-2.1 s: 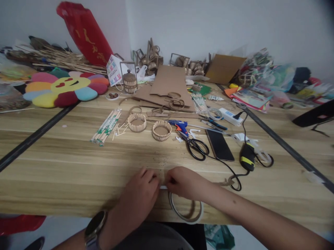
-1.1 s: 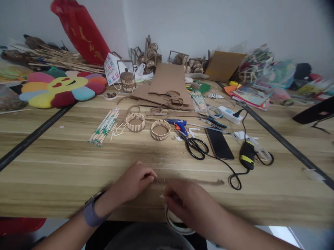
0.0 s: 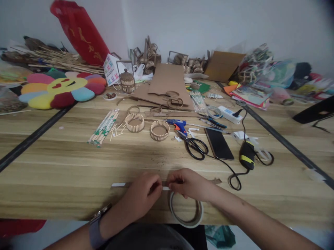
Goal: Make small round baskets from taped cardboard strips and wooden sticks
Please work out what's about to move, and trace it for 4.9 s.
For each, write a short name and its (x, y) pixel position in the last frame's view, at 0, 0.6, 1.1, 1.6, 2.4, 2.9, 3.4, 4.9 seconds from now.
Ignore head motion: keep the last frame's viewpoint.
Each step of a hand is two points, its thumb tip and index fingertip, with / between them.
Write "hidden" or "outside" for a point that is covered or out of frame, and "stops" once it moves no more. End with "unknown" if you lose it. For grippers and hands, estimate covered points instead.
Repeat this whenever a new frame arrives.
roll of white tape: (186, 208) (198, 206) (190, 195) (192, 194) stops
left hand: (159, 186)/(159, 193) (154, 188)/(162, 181) (154, 200)/(161, 190) (154, 202)/(161, 192) (156, 202)/(162, 189) stops
right hand: (171, 189)/(171, 193) (180, 190)/(184, 193) (173, 182)/(178, 188) (175, 182)/(180, 188) (176, 180)/(178, 190) stops

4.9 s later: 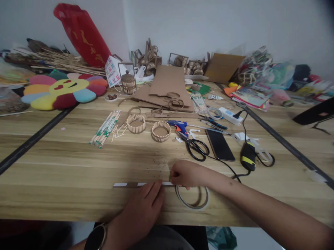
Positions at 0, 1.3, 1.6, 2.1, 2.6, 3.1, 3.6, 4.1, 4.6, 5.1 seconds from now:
roll of white tape: (192, 194) (193, 193) (192, 194) (192, 196) (192, 197) (192, 197) (187, 187) (178, 164) stops
taped cardboard strip: (166, 183) (166, 184) (166, 184) (166, 184) (166, 184) (170, 185) (169, 180) (165, 160) (145, 120) (154, 137)
left hand: (158, 203)/(164, 190) (157, 201)/(163, 192) (156, 201)/(163, 192) (157, 203)/(163, 193) (161, 203)/(168, 189) (165, 196)/(166, 192) (164, 178)/(164, 189) (163, 159)/(159, 165) (130, 132)/(131, 139) (141, 141)/(139, 149)
right hand: (175, 182)/(179, 190) (176, 182)/(178, 189) (176, 183)/(178, 191) (176, 182)/(179, 192) (177, 182)/(179, 191) (175, 182)/(177, 188) (174, 175)/(174, 181) (174, 164)/(167, 163) (177, 171)/(174, 156) (168, 168)/(168, 155)

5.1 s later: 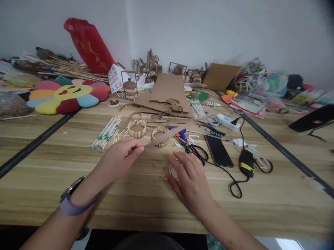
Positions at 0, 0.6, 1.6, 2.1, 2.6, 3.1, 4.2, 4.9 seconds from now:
taped cardboard strip: (154, 142) (155, 159) (157, 148) (160, 154) (161, 159) (160, 160) (155, 167) (153, 169)
round stick basket: (137, 128) (138, 128) (146, 168) (146, 168) (147, 170) (149, 171) (140, 163) (141, 163)
left hand: (142, 146)/(140, 154) (137, 134)/(138, 132) (134, 142)/(139, 137) (130, 158)/(136, 152) (130, 174)/(140, 172) (138, 179)/(137, 180) (145, 170)/(146, 174) (146, 170)/(148, 174)
right hand: (168, 173)/(167, 160) (165, 158)/(162, 161) (174, 149)/(172, 152) (169, 154)/(169, 158) (166, 160)/(167, 165) (165, 161)/(162, 163) (161, 169)/(157, 172) (157, 170)/(154, 172)

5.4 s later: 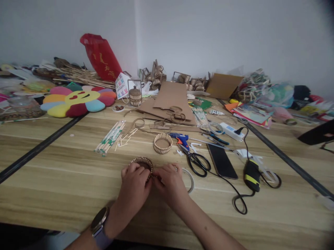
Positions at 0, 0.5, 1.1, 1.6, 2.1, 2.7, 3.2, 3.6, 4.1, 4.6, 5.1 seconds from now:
roll of white tape: (184, 181) (184, 181) (184, 181) (184, 181) (184, 181) (184, 181) (184, 181) (184, 181) (179, 178) (170, 183) (210, 188)
taped cardboard strip: (153, 175) (153, 174) (158, 151) (160, 152) (166, 159) (157, 192) (160, 206) (161, 204) (131, 199) (128, 199) (139, 200)
round stick basket: (141, 169) (142, 169) (139, 166) (132, 160) (130, 151) stops
left hand: (147, 177)/(149, 181) (147, 176)/(150, 181) (139, 176)/(141, 178) (130, 170)/(141, 167) (148, 173)/(155, 165) (146, 190)/(155, 184) (136, 210)/(153, 215) (141, 202)/(156, 207) (152, 207)/(159, 209) (152, 197)/(157, 204) (158, 212)/(160, 193)
right hand: (156, 177)/(154, 180) (157, 175)/(154, 179) (172, 163)/(170, 166) (175, 164)/(175, 166) (182, 172)/(184, 173) (183, 194)/(183, 204) (183, 206)/(182, 215) (187, 195)/(186, 200) (177, 189)/(178, 191) (170, 196)/(167, 200) (199, 181)/(197, 187)

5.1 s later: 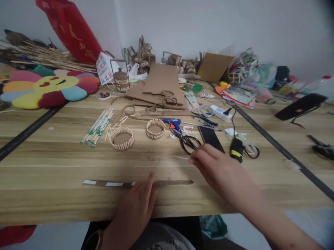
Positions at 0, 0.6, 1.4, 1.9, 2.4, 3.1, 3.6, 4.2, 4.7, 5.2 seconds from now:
roll of white tape: (205, 164) (193, 202) (188, 197) (190, 197) (190, 198) (191, 195) hidden hidden (166, 156) (172, 159)
taped cardboard strip: (136, 184) (136, 184) (135, 184) (134, 185) (136, 185) (135, 184) (109, 180) (116, 172) (109, 169) (146, 141)
left hand: (155, 192)/(156, 175) (152, 202)/(156, 191) (154, 202)/(159, 187) (155, 202)/(158, 186) (154, 202)/(158, 186) (154, 200)/(159, 187) (160, 171)/(161, 176) (157, 160)/(157, 167) (150, 151)/(148, 159) (144, 139)/(148, 140)
right hand: (192, 160)/(191, 165) (169, 183)/(181, 186) (168, 182)/(176, 187) (169, 182)/(173, 189) (170, 182)/(171, 186) (171, 182)/(172, 183) (172, 173)/(170, 178) (168, 162)/(161, 164) (165, 158)/(161, 144) (163, 170)/(166, 171)

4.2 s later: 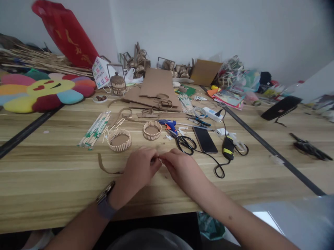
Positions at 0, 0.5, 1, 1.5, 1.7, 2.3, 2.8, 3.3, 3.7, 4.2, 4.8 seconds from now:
roll of white tape: hidden (163, 154) (169, 158) stops
taped cardboard strip: (115, 172) (109, 168) (144, 140) (164, 140) (159, 131) (148, 141) (148, 145) (137, 128) (133, 133) (137, 138) (138, 139)
black scissors: (182, 142) (182, 142) (182, 142) (182, 142) (182, 142) (181, 140) (180, 142) (170, 165) (156, 165) (157, 157) (158, 157)
left hand: (155, 159)/(154, 166) (147, 150)/(146, 158) (142, 139)/(146, 140) (157, 142)/(165, 128) (150, 141)/(155, 131) (148, 140)/(150, 131) (146, 137)/(147, 129) (140, 127)/(137, 120) (138, 132)/(137, 131) (143, 137)/(144, 138) (145, 138)/(147, 140)
right hand: (165, 160)/(159, 162) (162, 156)/(158, 143) (160, 168)/(163, 170) (169, 144)/(166, 149) (167, 145)/(164, 149) (181, 144)/(178, 141) (187, 146)/(181, 136) (157, 172)/(156, 158) (152, 162)/(144, 160) (152, 152)/(146, 153) (152, 154)/(148, 156)

